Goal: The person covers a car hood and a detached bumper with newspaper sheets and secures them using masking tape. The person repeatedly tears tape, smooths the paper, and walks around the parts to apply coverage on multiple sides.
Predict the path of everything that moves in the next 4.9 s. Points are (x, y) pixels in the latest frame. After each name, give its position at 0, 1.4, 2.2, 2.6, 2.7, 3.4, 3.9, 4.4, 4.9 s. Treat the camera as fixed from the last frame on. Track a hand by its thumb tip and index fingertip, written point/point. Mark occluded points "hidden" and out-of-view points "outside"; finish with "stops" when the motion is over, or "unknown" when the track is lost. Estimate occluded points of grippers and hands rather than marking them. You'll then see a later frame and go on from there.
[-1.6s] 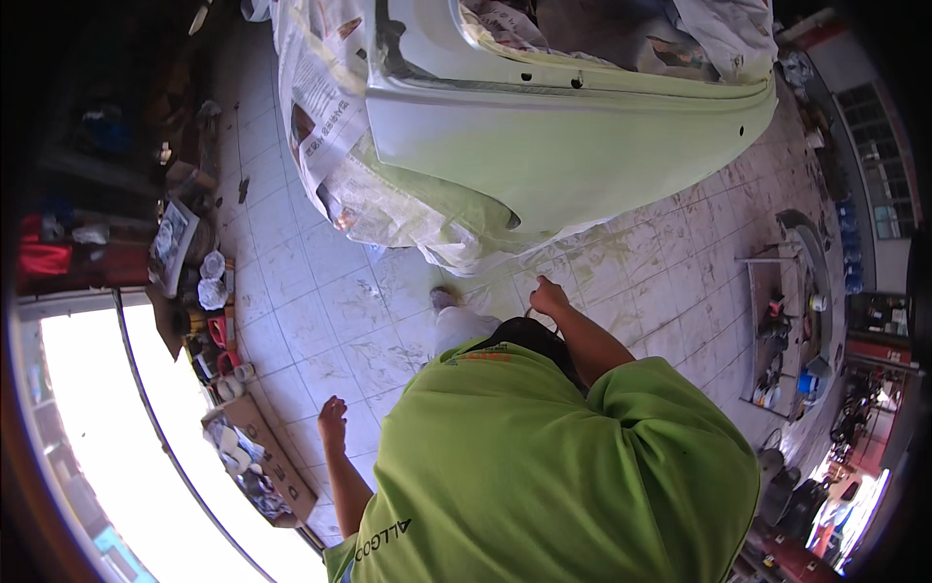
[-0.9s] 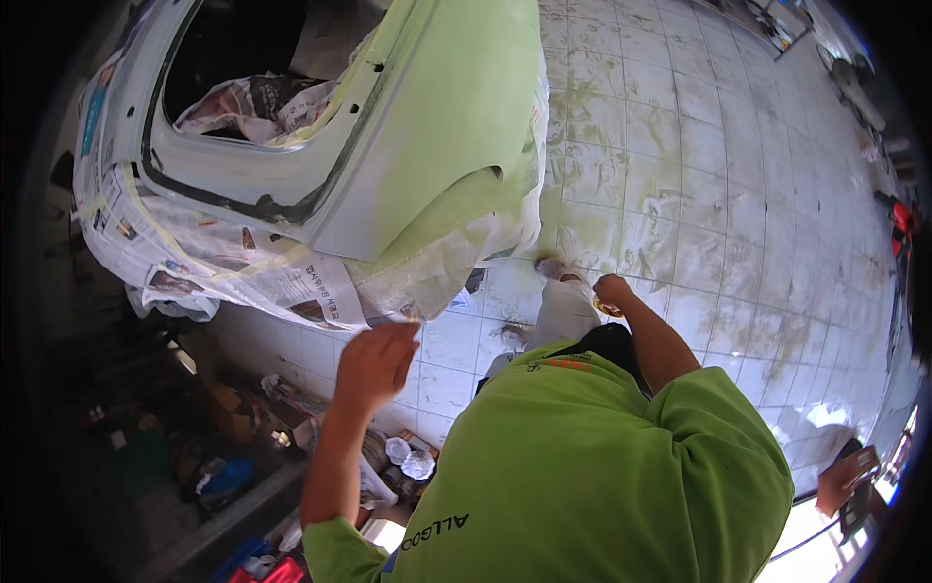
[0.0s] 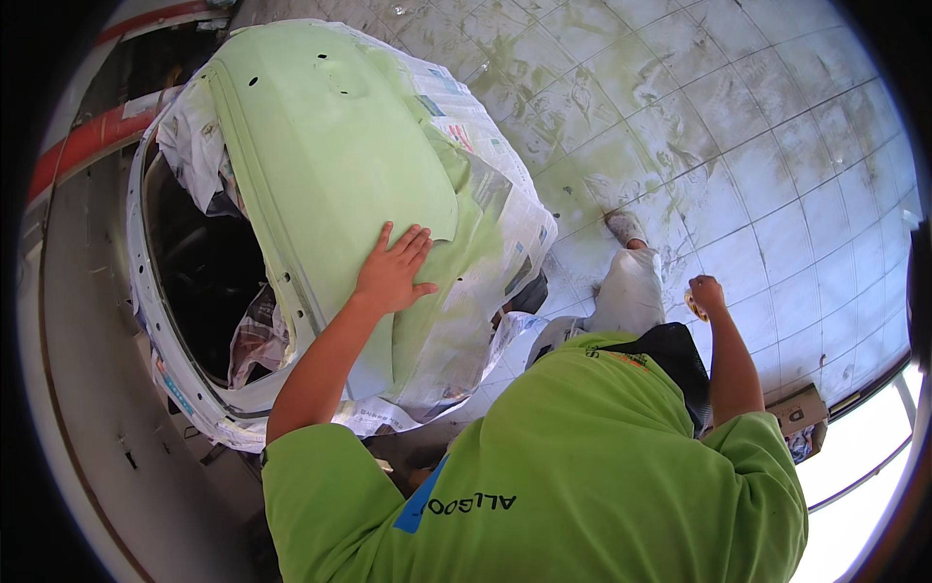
roll of masking tape: (695, 303) (663, 241) (399, 447) (369, 446) (370, 452) (367, 392) (352, 424) (330, 446) (356, 437)
left hand: (431, 288)/(424, 241) (435, 401)/(424, 374) (394, 436)/(389, 425) (361, 457)/(363, 456) (358, 463)/(354, 464) (264, 412)/(235, 408) (353, 431)/(333, 426) (330, 454)/(320, 458) (349, 433)/(342, 438)
right hand: (693, 281)/(693, 287) (647, 236)/(646, 214) (416, 466)/(380, 459) (387, 457)/(361, 443) (384, 450)/(367, 438) (364, 393)/(359, 387) (351, 418)/(356, 414) (341, 453)/(346, 443) (361, 443)/(366, 436)

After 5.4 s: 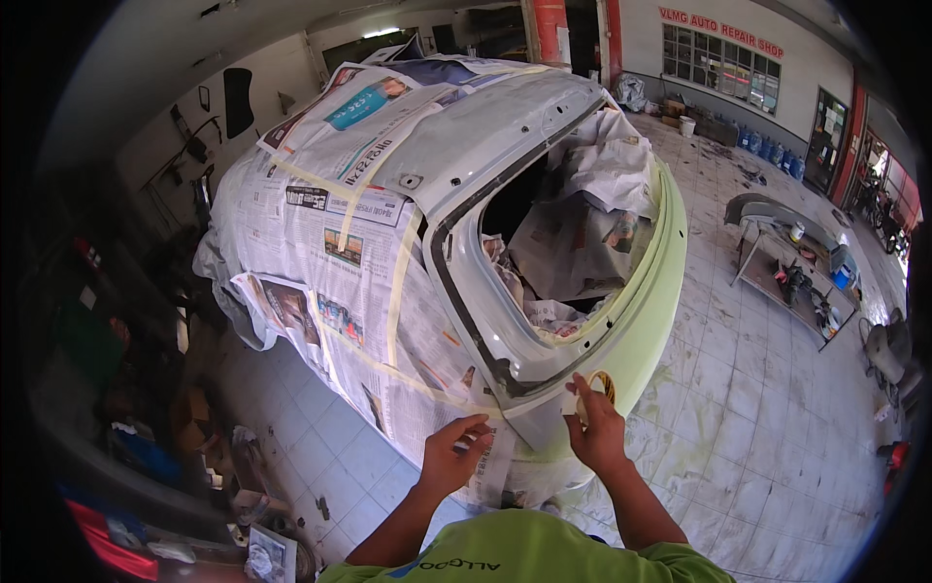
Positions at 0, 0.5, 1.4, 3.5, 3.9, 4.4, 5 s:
roll of masking tape: (597, 392) (605, 441) (749, 417) hidden (784, 459) outside (791, 472)
green and grey primed car tailgate: (633, 277) (623, 306) (679, 272) (542, 30) (664, 38) stops
left hand: (490, 439)/(484, 416) (570, 399)/(574, 379) (620, 438)/(642, 428) (569, 533)/(576, 536) (576, 523)/(572, 508) (578, 488)/(564, 505) (686, 387)/(679, 389)
right hand: (571, 415)/(578, 378) (626, 417)/(613, 421) (760, 392)/(770, 393) unknown

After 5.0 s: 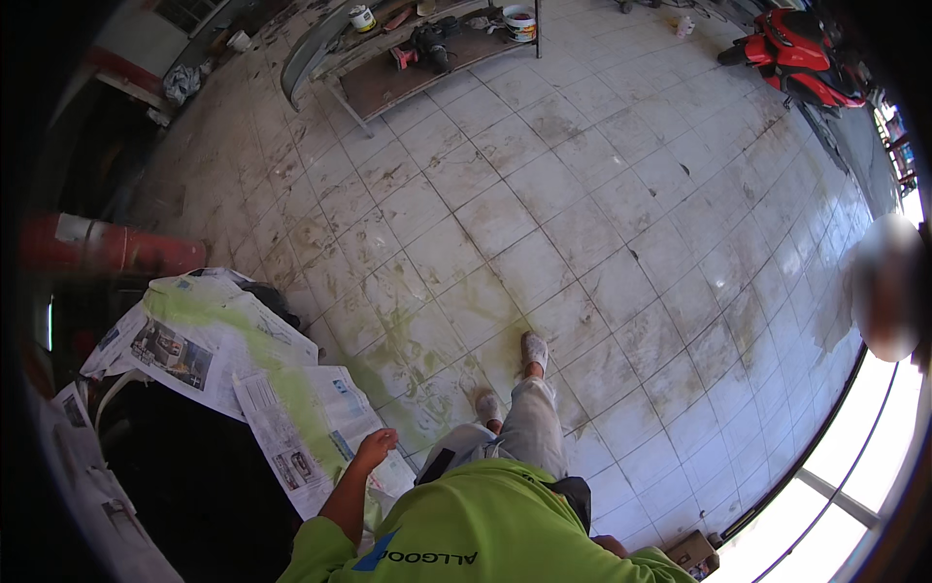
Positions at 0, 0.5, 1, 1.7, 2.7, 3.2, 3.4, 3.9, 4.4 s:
roll of masking tape: (614, 397) (466, 77) (481, 95) (495, 113) outside outside outside outside outside
newspaper sheet with blue advert: outside outside outside outside outside outside outside (383, 28) (408, 30)
left hand: (397, 435)/(398, 431) (414, 475)/(417, 474) (338, 277)/(342, 277) (329, 219)/(332, 224) (416, 16)/(416, 19) outside outside (390, 28)/(391, 41) (415, 53)/(387, 61)
right hand: (587, 552)/(590, 543) (463, 84)/(457, 81) (604, 293)/(601, 290) (470, 118)/(468, 107) outside outside outside (396, 8)/(398, 16) outside

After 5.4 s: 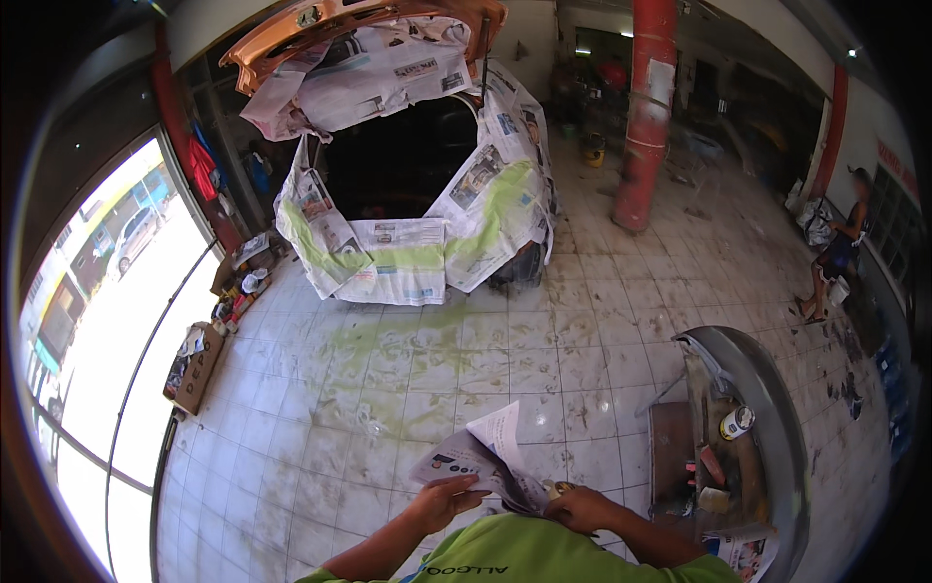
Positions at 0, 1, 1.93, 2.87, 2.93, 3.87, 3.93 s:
roll of masking tape: (561, 491) (607, 461) (745, 422) outside outside outside (757, 569)
newspaper sheet with blue advert: (481, 459) (564, 500) (684, 480) (834, 517) (827, 525) (811, 558) (817, 539)
white newspaper sheet: hidden hidden hidden (662, 517) (654, 507) (770, 486) (764, 487)
left hand: (467, 483)/(476, 478) (558, 493)/(564, 487) (641, 413)/(639, 413) (708, 549)/(715, 546) (718, 539)/(716, 539) (765, 505)/(775, 488) (754, 530)/(768, 515)
right hand: (556, 518)/(546, 516) (596, 496)/(597, 492) (737, 436)/(730, 441) unknown

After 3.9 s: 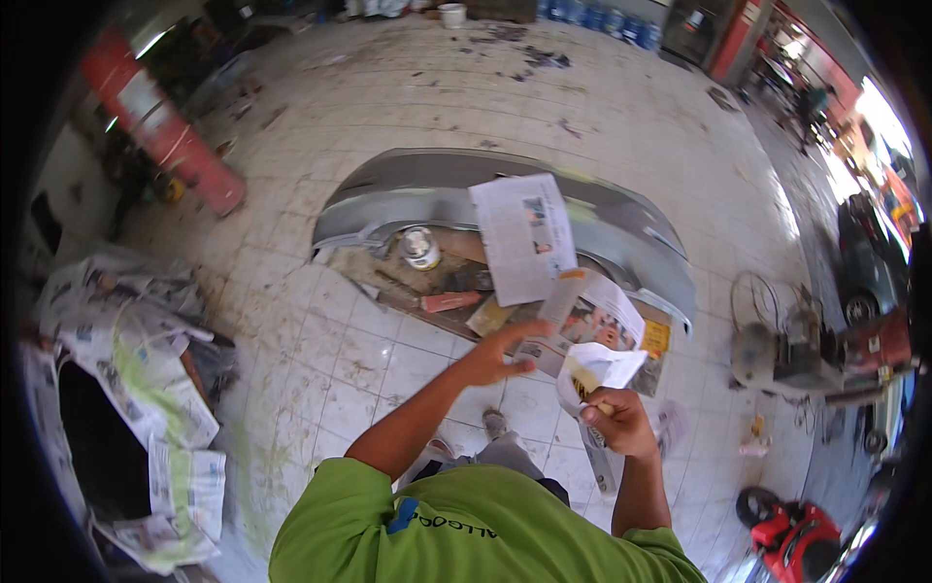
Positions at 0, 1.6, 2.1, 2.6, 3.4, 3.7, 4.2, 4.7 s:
roll of masking tape: (590, 386) (173, 574) (163, 581) (157, 543) (134, 538) (131, 531) (88, 498) hidden
newspaper sheet with blue advert: (600, 386) (237, 582) outside (193, 581) (175, 581) (156, 565) (122, 539) (113, 540)
left hand: (531, 353)/(533, 311) outside outside outside outside outside (147, 562)/(148, 561) unknown
right hand: (591, 415)/(591, 414) outside outside (153, 541)/(151, 539) (135, 540)/(134, 538) (121, 524)/(121, 523) unknown

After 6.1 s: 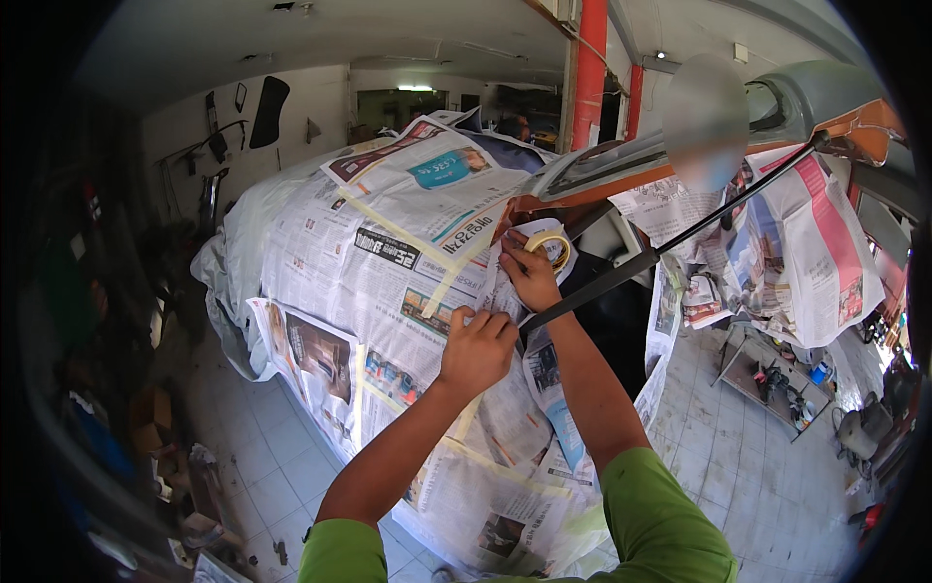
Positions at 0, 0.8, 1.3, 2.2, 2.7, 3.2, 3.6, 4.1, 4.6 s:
roll of masking tape: (548, 252) (591, 361) (521, 365) (514, 370) (517, 374) (528, 370) (590, 380) (528, 370) (551, 348)
newspaper sheet with blue advert: (542, 343) (534, 310) (549, 339) (531, 323) (530, 319) (539, 325) (532, 316) (547, 326) (542, 311)
left hand: (513, 343)/(510, 331) (483, 298)/(491, 293) (513, 331)/(504, 324) (484, 359)/(498, 343) (505, 358)/(507, 343) (510, 351)/(495, 345) (504, 342)/(487, 337) (520, 347)/(509, 331) (513, 337)/(508, 323)
right hand: (502, 259)/(503, 243) (549, 362)/(557, 334) (482, 375)/(485, 351) (521, 396)/(524, 339) (513, 402)/(519, 350) (516, 380)/(514, 370) (552, 378)/(563, 366) (494, 388)/(504, 366) (527, 334)/(541, 339)

